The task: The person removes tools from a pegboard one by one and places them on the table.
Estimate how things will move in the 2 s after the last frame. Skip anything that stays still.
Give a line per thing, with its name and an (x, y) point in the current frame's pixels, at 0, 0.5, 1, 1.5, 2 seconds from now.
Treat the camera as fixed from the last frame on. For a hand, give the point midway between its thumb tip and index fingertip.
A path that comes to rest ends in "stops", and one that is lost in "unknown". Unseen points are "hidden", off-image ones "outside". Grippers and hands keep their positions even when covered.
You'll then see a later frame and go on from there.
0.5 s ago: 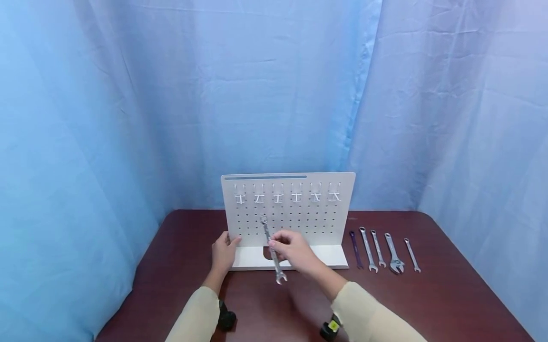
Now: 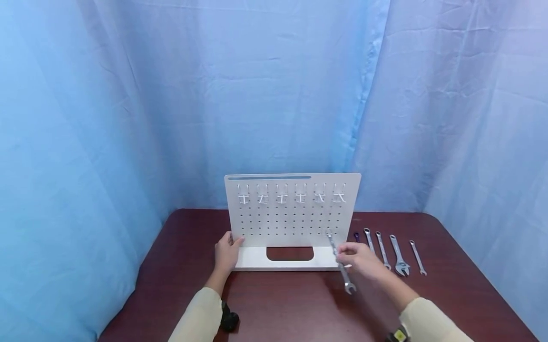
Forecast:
large silver combination wrench: (340, 263) (390, 255) (425, 256) (428, 258) hidden
right hand: (339, 254) (391, 248) (426, 249) (431, 253) unknown

